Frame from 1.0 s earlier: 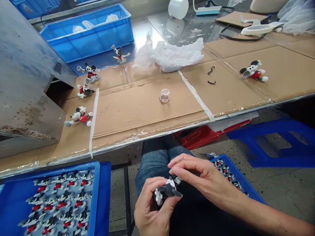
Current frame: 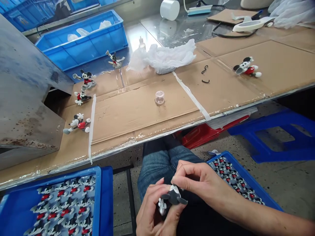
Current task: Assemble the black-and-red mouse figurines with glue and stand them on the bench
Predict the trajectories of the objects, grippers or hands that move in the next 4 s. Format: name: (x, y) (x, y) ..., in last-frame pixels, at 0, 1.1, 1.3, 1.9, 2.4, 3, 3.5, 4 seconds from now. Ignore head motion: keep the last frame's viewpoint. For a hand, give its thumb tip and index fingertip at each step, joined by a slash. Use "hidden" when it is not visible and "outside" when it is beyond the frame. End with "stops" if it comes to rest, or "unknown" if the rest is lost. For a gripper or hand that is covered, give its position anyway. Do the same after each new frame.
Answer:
black-and-red mouse figurine: (172, 197) (168, 192) (169, 193) (168, 200) (181, 206) (178, 202) (182, 206) (180, 205)
left hand: (182, 197)/(172, 190) (169, 196)/(181, 203) (170, 199)/(182, 206) (171, 209)/(186, 220) (180, 204)/(179, 200) (189, 209)/(177, 195) (194, 210)/(183, 202) (189, 208)/(179, 198)
right hand: (172, 174)/(179, 190) (185, 187)/(180, 189) (185, 188)/(181, 191) (188, 204)/(183, 205) (185, 184)/(175, 185) (179, 195)/(187, 198) (184, 194)/(190, 204) (182, 180)/(184, 191)

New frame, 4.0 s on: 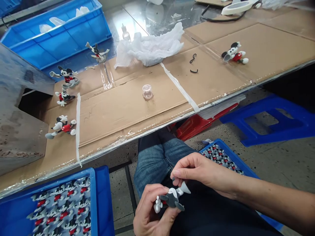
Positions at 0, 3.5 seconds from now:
right hand: (171, 174)/(175, 184) (172, 154)/(177, 162)

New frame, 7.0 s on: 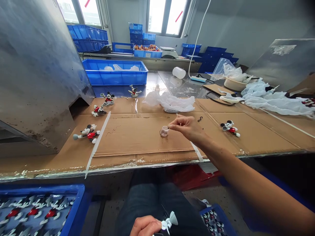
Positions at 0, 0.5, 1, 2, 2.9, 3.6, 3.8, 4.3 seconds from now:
black-and-red mouse figurine: hidden (158, 222) (160, 230) (161, 235) outside outside outside outside
right hand: (168, 125)/(169, 129) (170, 173)/(175, 182) (166, 206)/(167, 220) (165, 209)/(168, 224) (165, 215)/(170, 229) (170, 208)/(165, 212) (169, 214)/(168, 223) (168, 219)/(175, 235)

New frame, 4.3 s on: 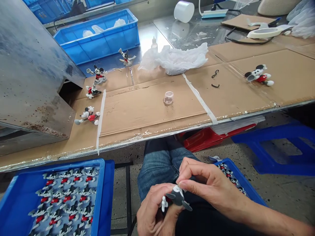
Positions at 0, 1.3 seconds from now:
left hand: (182, 199)/(175, 190) (176, 199)/(181, 201)
right hand: (178, 180)/(185, 191) (186, 174)/(182, 180)

